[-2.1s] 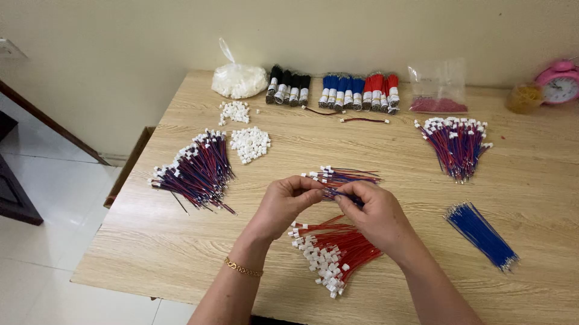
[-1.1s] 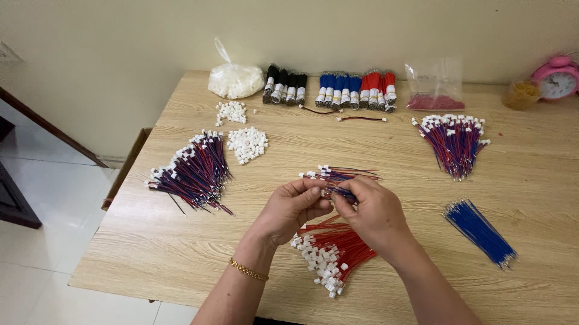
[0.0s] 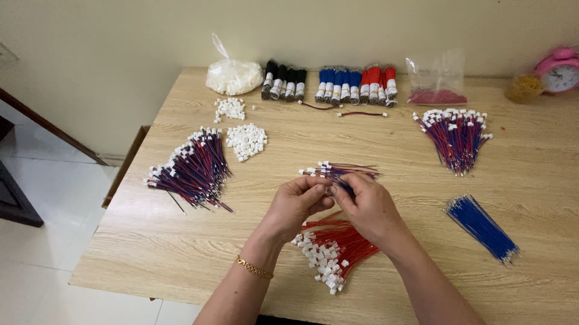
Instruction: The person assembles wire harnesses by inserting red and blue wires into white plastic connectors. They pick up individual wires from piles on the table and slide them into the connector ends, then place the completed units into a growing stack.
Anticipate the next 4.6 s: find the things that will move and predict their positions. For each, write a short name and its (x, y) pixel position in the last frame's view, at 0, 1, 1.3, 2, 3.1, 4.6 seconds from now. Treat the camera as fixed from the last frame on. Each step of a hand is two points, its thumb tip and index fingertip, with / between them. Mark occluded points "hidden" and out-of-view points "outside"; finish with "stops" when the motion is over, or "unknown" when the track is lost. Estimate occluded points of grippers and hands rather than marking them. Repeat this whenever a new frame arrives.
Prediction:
small bunch of blue wires: (345, 187) (332, 201) (342, 196) (348, 193) (347, 193) (340, 191)
red wire with white connector: hidden (322, 222) (328, 213) (329, 194) (329, 192) hidden
left hand: (323, 187)/(328, 182) (310, 227)/(308, 221) (310, 211)/(314, 205) (325, 192)/(328, 187) (321, 191)/(327, 184) (300, 225)/(302, 220)
right hand: (334, 188)/(335, 185) (331, 211)/(328, 206) (340, 202)/(336, 200) (334, 195)/(334, 194) (333, 194)/(337, 196) (339, 196)/(335, 190)

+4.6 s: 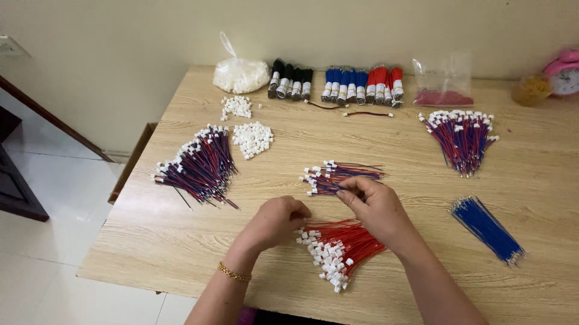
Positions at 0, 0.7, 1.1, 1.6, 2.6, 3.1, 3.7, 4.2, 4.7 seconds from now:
small bunch of blue wires: (345, 189) (339, 191) (336, 189) (340, 188) (357, 187) (352, 189) (349, 189) (361, 169) (338, 183)
red wire with white connector: (327, 221) (330, 194) (331, 192) (333, 191) (336, 185) (334, 187) (334, 187) (334, 183) hidden
left hand: (304, 222)/(307, 218) (331, 199)/(331, 186) (330, 194)/(332, 187) (329, 190)/(332, 187) (327, 184)/(333, 178) (325, 183)/(333, 181) (330, 183)/(336, 183) (320, 189)/(321, 170) (296, 225)/(299, 223)
right hand: (343, 194)/(340, 189) (341, 196)/(334, 190) (341, 193)/(335, 191) (341, 190)/(337, 189) (345, 189)/(347, 189) (343, 191)/(345, 188) (341, 191)/(344, 187) (360, 177)/(357, 176) (343, 190)/(341, 189)

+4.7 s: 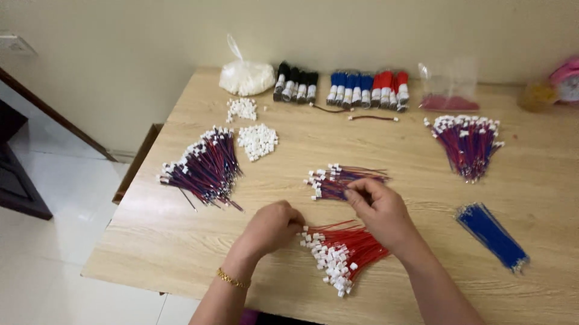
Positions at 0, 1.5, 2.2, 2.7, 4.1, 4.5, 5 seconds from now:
small bunch of blue wires: (344, 187) (370, 185) (366, 190) (367, 186) (356, 186) (359, 195) (358, 190)
red wire with white connector: (327, 226) (346, 184) (346, 188) (348, 186) hidden hidden hidden
red wire with white connector: hidden hidden hidden hidden (327, 228) (328, 227) (334, 200)
left hand: (301, 228)/(303, 226) (337, 187)/(341, 175) (337, 190)/(343, 178) (340, 190)/(344, 179) (300, 238)/(305, 227) (300, 235)/(301, 230) (310, 204)/(307, 201)
right hand: (348, 194)/(346, 193) (358, 186)/(358, 188) (354, 192)/(358, 194) (354, 188)/(356, 189) (358, 187)/(356, 185) (356, 198)/(353, 196) (361, 197)/(361, 197)

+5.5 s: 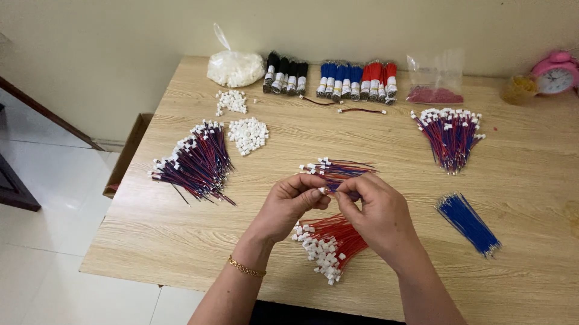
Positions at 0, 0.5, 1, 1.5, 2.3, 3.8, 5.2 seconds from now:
small bunch of blue wires: hidden hidden hidden hidden (489, 197) (350, 198) (353, 193)
red wire with white connector: hidden hidden hidden hidden hidden (323, 221) (331, 193)
left hand: (319, 192)/(323, 183) (319, 191)/(325, 183) (328, 191)/(333, 184) (319, 179)/(322, 166) (316, 198)/(319, 186) (296, 231)/(303, 225) (320, 192)/(327, 186)
right hand: (339, 194)/(339, 194) (338, 194)/(340, 196) (342, 194)/(345, 195) (413, 191)/(418, 180) (490, 197)/(487, 202) (345, 202)/(339, 197) (340, 196)/(341, 195)

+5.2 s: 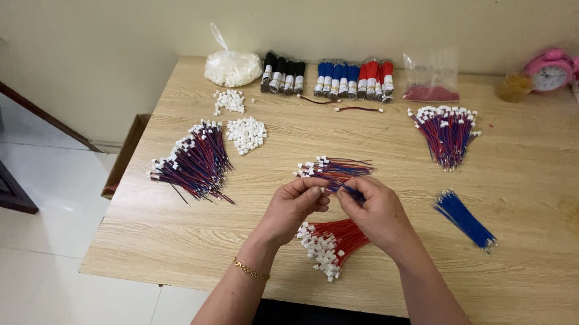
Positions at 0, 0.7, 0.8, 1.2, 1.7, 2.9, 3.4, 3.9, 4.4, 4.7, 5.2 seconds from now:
small bunch of blue wires: (351, 190) (351, 191) (350, 190) (348, 181) (363, 177) (351, 195) (350, 197) (350, 193) (349, 194) (366, 168) (367, 182)
red wire with white connector: hidden hidden hidden hidden (327, 218) (332, 195) (334, 194) stops
left hand: (319, 190)/(326, 184) (320, 188)/(329, 182) (321, 189)/(328, 183) (325, 182)/(330, 175) (307, 226)/(306, 222) (324, 197)/(326, 186) (323, 196)/(328, 186) (323, 195)/(327, 185) (326, 194)/(328, 183) (319, 181)/(319, 170) (299, 233)/(302, 224)
right hand: (338, 194)/(340, 193) (340, 194)/(341, 191) (341, 193)/(342, 191) (345, 176)/(341, 176) (361, 181)/(359, 179) (345, 197)/(345, 195) (340, 198)/(342, 198) (343, 197)/(344, 195) (337, 194)/(340, 193) (370, 171)/(366, 170) (365, 182)/(363, 176)

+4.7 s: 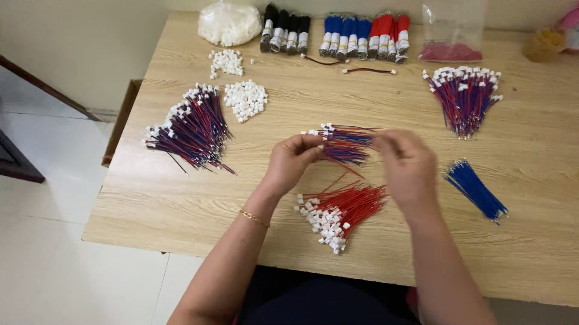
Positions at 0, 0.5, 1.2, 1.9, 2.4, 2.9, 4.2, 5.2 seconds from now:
small bunch of blue wires: (375, 137) (375, 153) (365, 168) (349, 166) (348, 169) (348, 169) (348, 170) (353, 169)
red wire with white connector: hidden (323, 195) (323, 194) (330, 165) (327, 166) (327, 165) (330, 166) (333, 165)
left hand: (322, 151)/(322, 140) (300, 205)/(304, 196) (299, 192)/(300, 189) (317, 164)/(322, 156) (315, 160)/(322, 156) (316, 160)/(324, 158) (321, 161)/(327, 157) (323, 160)/(327, 154)
right hand: (378, 141)/(374, 140) (372, 153)/(370, 146) (352, 166)/(350, 162) (342, 166)/(338, 161) (334, 172)/(336, 170) (335, 167)/(338, 169) (338, 170)/(342, 171) (340, 167)/(344, 169)

